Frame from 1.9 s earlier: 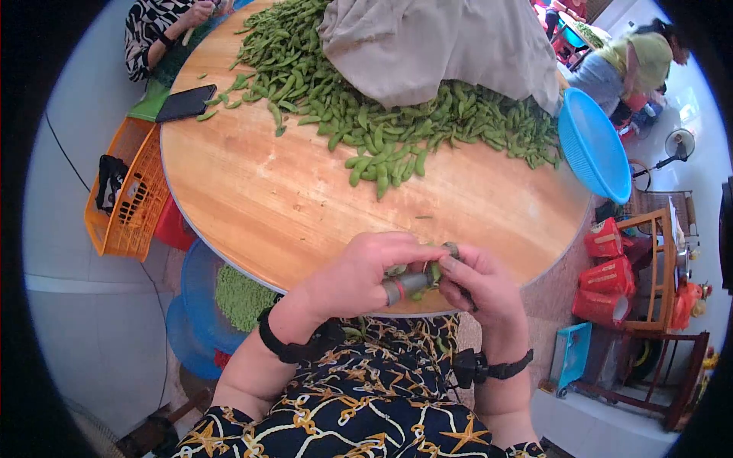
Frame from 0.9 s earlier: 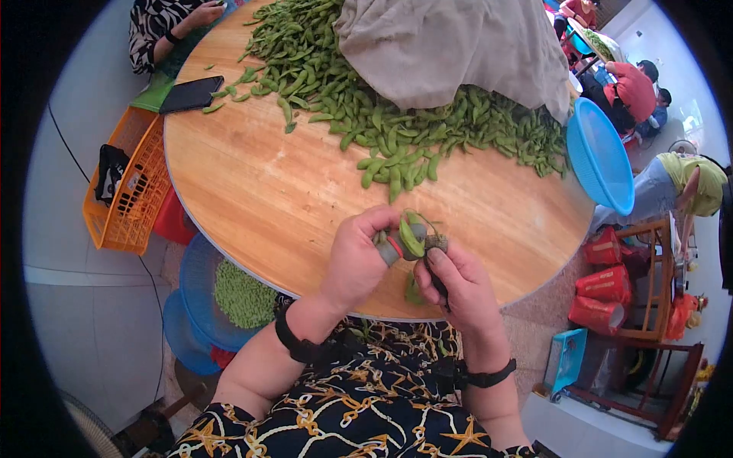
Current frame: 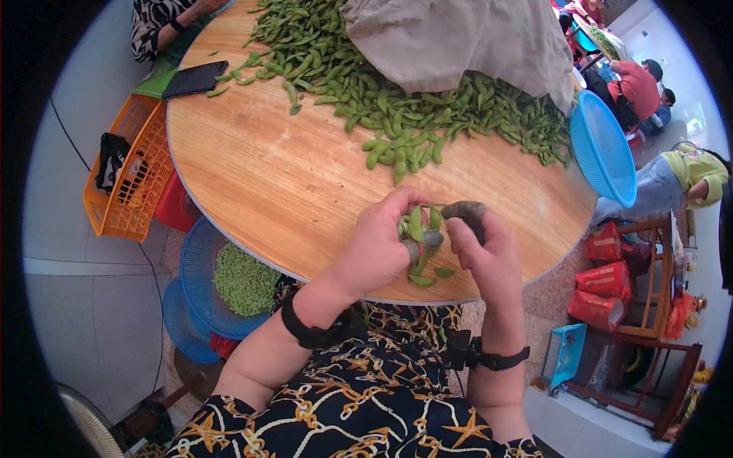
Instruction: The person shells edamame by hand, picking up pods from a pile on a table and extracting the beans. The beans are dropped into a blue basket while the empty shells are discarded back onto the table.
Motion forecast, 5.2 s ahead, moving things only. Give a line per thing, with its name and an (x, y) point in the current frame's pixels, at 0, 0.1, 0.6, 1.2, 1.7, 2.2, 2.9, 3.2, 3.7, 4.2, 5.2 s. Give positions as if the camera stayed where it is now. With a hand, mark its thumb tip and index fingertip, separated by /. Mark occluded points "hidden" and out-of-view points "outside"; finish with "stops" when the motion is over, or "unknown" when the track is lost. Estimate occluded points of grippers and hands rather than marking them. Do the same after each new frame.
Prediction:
green edamame pod: hidden hidden (423, 220) (412, 233) (422, 237) (418, 237) hidden hidden hidden hidden hidden
green edamame pod: hidden hidden hidden hidden hidden hidden (436, 174) (418, 216) (423, 231) (420, 210) (438, 253)
handful of shelled beans: (403, 228) (404, 227) hidden hidden hidden hidden (390, 210) (392, 211) (395, 213) (397, 215) hidden
left hand: (434, 237)/(432, 213) (431, 234)/(429, 213) (425, 223)/(428, 210) (420, 218)/(420, 220) (440, 243)/(430, 227) (425, 233)/(424, 219) (419, 220)/(429, 200) (409, 211)/(413, 197) (418, 219)/(423, 216) (428, 224)/(429, 204) (403, 208)/(412, 192)
right hand: (454, 219)/(448, 216) (448, 224)/(445, 222) (441, 232)/(440, 230) (441, 244)/(436, 263) (435, 242)/(430, 247) (437, 237)/(428, 238) (442, 190)/(453, 185) (436, 235)/(427, 251) (437, 236)/(425, 250) (436, 223)/(433, 228) (444, 222)/(444, 238)

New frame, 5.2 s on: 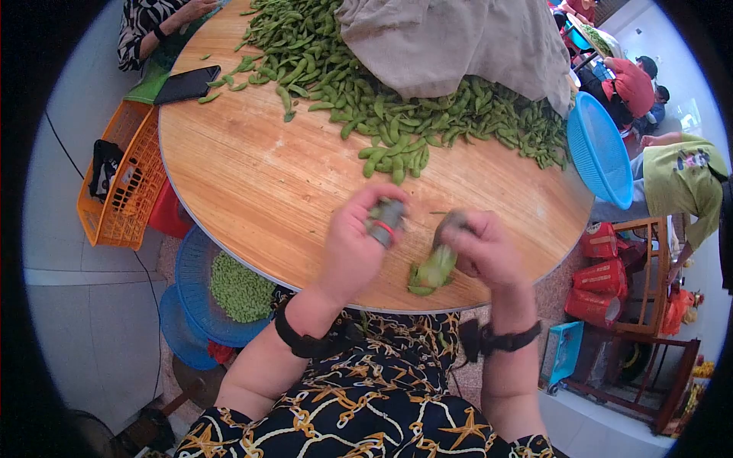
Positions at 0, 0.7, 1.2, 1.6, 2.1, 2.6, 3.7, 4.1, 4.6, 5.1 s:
green edamame pod: hidden (400, 217) (418, 224) (419, 228) (415, 233) (408, 210) hidden hidden hidden hidden
green edamame pod: hidden (407, 191) (407, 191) (407, 191) (407, 191) (407, 191) (439, 225) (414, 219) (420, 252) (422, 229)
handful of shelled beans: hidden hidden hidden hidden hidden (383, 217) (396, 227) (379, 219) (389, 226) (398, 233)
left hand: (402, 219)/(412, 203) (373, 191)/(382, 178) (411, 227)/(416, 212) (417, 227)/(419, 218) (414, 225)/(417, 220) (413, 222)/(413, 208) (423, 236)/(429, 222) (407, 224)/(407, 216) (413, 244)/(425, 244) (429, 239)/(429, 229)
right hand: (444, 232)/(444, 248) (430, 228)/(444, 226) (433, 236)/(426, 253) (436, 239)/(426, 258) (434, 241)/(422, 259) (427, 224)/(421, 238) (457, 229)/(452, 234) (448, 233)/(433, 260) (442, 246)/(429, 261) (433, 239)/(429, 251)

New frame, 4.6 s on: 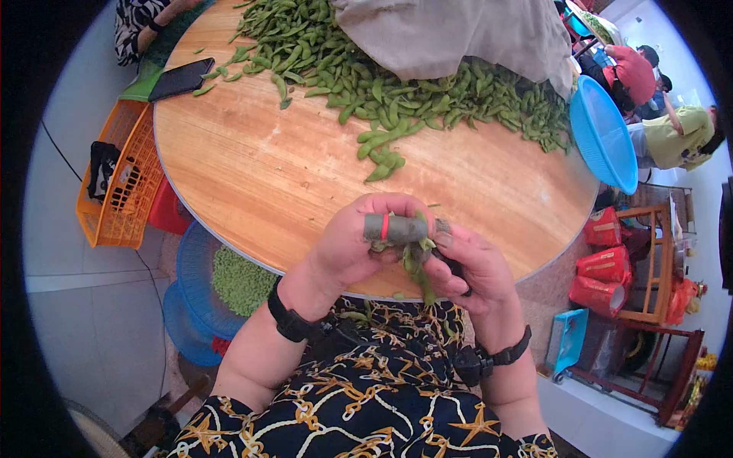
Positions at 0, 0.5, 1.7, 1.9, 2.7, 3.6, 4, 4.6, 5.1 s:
green edamame pod: (423, 237) (425, 213) (465, 255) hidden hidden hidden hidden hidden hidden
green edamame pod: hidden hidden hidden (398, 216) (412, 208) (427, 217) (408, 205) (384, 219) hidden
handful of shelled beans: (390, 211) (399, 218) (375, 229) hidden hidden hidden hidden hidden hidden
left hand: (416, 228)/(428, 229) (432, 223)/(432, 212) (406, 242)/(413, 232) (390, 301)/(399, 292) (231, 309)/(231, 293) (422, 213)/(418, 208) (419, 218)/(415, 210) (379, 221)/(397, 205) (421, 215)/(425, 203)
right hand: (446, 230)/(433, 246) (436, 224)/(432, 236) (471, 258)/(455, 248) (470, 290)/(455, 279) (414, 220)/(432, 222) (434, 232)/(426, 250) (418, 223)/(413, 236) (411, 177)/(419, 170) (439, 216)/(439, 214)

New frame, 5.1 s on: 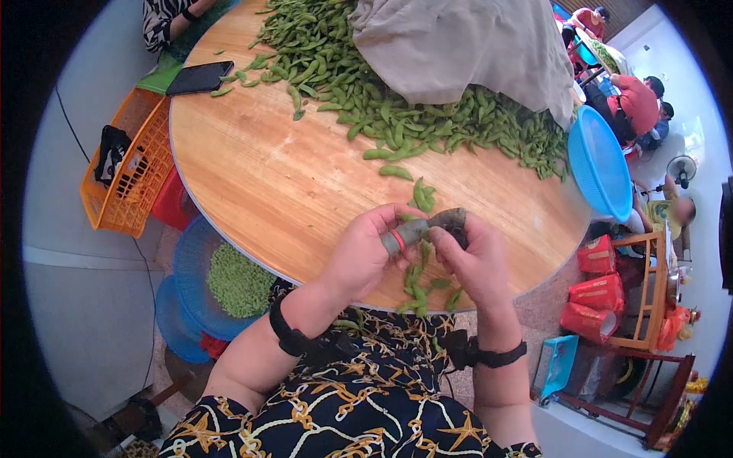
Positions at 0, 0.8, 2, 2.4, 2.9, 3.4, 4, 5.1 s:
green edamame pod: (415, 222) (422, 251) (421, 237) (426, 230) (420, 247) (420, 252) hidden hidden
green edamame pod: hidden hidden hidden hidden (423, 196) (423, 192) (447, 236) (428, 246)
left hand: (417, 230)/(422, 220) (419, 236)/(426, 247) (431, 236)/(436, 231) (411, 222)/(419, 217) (423, 236)/(430, 231) (412, 251)/(431, 241) (443, 245)/(450, 226) (427, 240)/(430, 233)
right hand: (433, 233)/(433, 231) (435, 254)/(420, 264) (433, 249)/(423, 262) (424, 251)/(437, 254) (414, 265)/(430, 270) (433, 211)/(441, 201) (442, 251)/(452, 253) (439, 253)/(429, 266)

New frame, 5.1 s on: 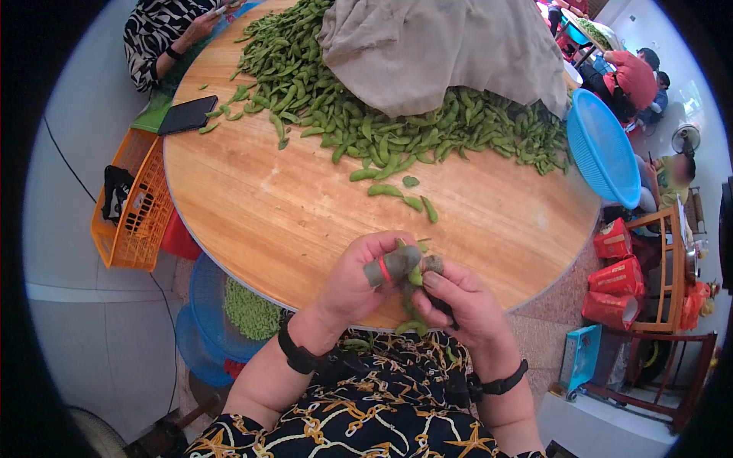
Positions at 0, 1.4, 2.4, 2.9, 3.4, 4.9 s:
green edamame pod: (413, 270) (417, 250) (439, 244) hidden hidden hidden
green edamame pod: (429, 208) (429, 208) (429, 208) (429, 208) (431, 228) (411, 251)
handful of shelled beans: hidden hidden hidden (397, 274) hidden (382, 250)
left hand: (411, 265)/(415, 256) (423, 267)/(425, 232) (437, 277)/(436, 259) (434, 288)/(424, 282) (436, 298)/(430, 291) (413, 256)/(406, 245)
right hand: (429, 274)/(419, 288) (438, 248)/(433, 252) (456, 240)/(452, 247) (441, 225)/(452, 217) (443, 239)/(448, 238) (431, 250)/(425, 266)

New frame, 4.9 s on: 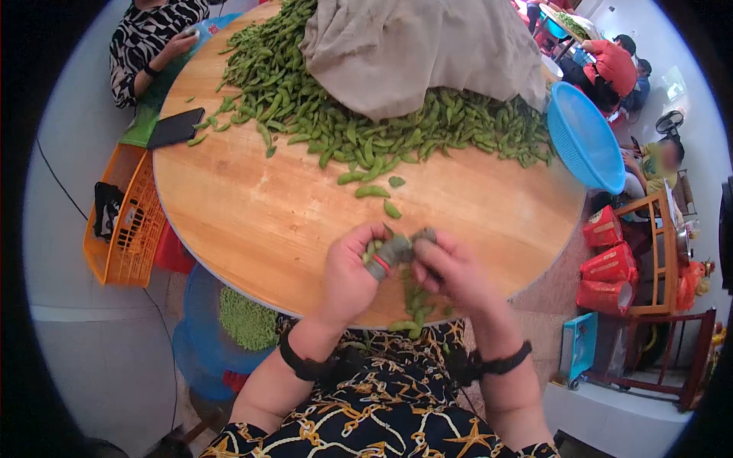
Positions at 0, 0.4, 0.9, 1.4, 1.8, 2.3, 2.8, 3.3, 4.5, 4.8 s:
green edamame pod: (392, 210) (388, 213) (389, 219) (388, 258) (396, 274) (367, 229) hidden hidden hidden hidden
handful of shelled beans: (372, 248) (358, 260) (362, 260) (357, 252) (353, 245) (347, 237) hidden hidden (365, 247) hidden
left hand: (403, 253)/(395, 242) (360, 233)/(365, 226) (384, 271)/(403, 262) (383, 248)/(388, 242) (394, 263)/(400, 255) (371, 235)/(374, 224) (400, 270)/(418, 264) (383, 247)/(391, 231) (394, 244)/(391, 237) (378, 240)/(387, 220)
right hand: (421, 246)/(415, 261) (403, 217)/(411, 211) (398, 230)/(413, 222) (411, 263)/(403, 279) (415, 265)/(405, 275) (405, 211)/(401, 216) (402, 168)/(412, 161) (399, 255)/(404, 253) (400, 243)/(409, 250) (398, 238)/(400, 236)

